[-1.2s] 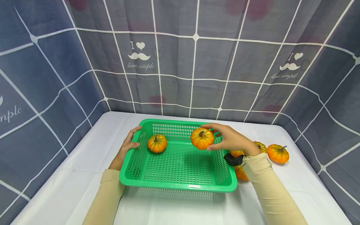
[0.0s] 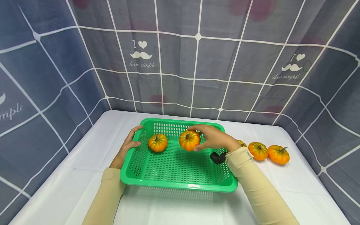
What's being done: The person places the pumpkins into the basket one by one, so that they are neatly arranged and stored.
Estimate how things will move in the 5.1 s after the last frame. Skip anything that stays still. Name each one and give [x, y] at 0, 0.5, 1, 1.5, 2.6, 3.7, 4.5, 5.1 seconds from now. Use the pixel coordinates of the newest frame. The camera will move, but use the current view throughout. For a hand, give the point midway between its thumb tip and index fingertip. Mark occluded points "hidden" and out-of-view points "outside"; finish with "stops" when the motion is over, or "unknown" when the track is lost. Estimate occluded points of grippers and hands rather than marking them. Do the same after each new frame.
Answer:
small orange pumpkin: [190, 141] [184, 141] [182, 142] [180, 144] [177, 146] stops
right hand: [190, 141] [184, 142] [181, 142] [179, 144] [177, 146] [178, 143] [180, 143] [181, 140]

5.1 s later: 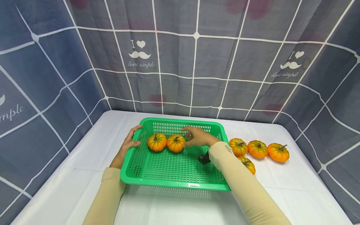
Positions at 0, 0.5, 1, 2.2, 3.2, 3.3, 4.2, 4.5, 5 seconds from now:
right hand: [180, 140] [182, 136] [185, 129] [211, 127] [233, 136] [234, 137] [238, 150] [241, 156] [245, 161]

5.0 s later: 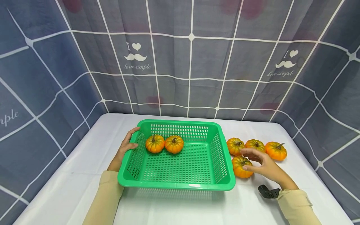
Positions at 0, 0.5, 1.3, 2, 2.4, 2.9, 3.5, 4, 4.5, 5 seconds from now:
small orange pumpkin: [242, 167] [242, 167] [243, 167] [244, 166] [246, 162] [247, 158] [247, 153] [241, 151] [235, 148] [229, 147]
right hand: [242, 161] [245, 164] [243, 168] [245, 167] [247, 163] [250, 159] [248, 155] [243, 152] [237, 149] [230, 147]

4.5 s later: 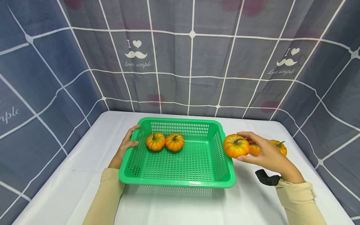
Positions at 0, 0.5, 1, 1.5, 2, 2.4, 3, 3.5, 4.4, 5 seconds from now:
small orange pumpkin: [236, 146] [230, 144] [223, 142] [215, 140] [208, 139] [202, 138] [197, 137] [195, 138] [193, 142] [193, 143]
right hand: [237, 147] [231, 145] [224, 144] [216, 142] [208, 141] [203, 138] [198, 136] [194, 138] [192, 141] [194, 143]

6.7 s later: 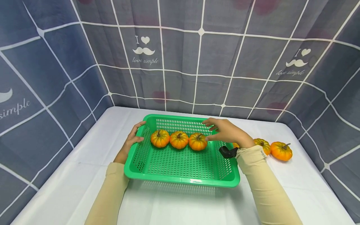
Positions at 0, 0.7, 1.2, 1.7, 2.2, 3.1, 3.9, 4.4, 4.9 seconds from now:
right hand: [204, 132] [215, 131] [232, 130] [250, 131] [266, 132] [293, 140] [293, 149] [290, 152] [288, 152]

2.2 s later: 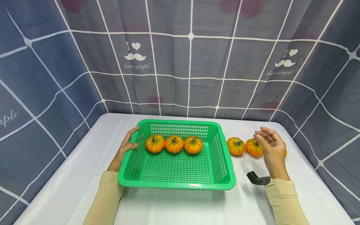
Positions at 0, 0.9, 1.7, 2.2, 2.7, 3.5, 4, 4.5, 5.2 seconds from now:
small orange pumpkin with long stem: [285, 152] [285, 152] [285, 152] [285, 152] [277, 150] [278, 151] [280, 149] [281, 145] [276, 139]
right hand: [259, 132] [286, 139] [287, 148] [284, 150] [283, 151] [283, 151] [286, 150] [286, 147] [278, 141]

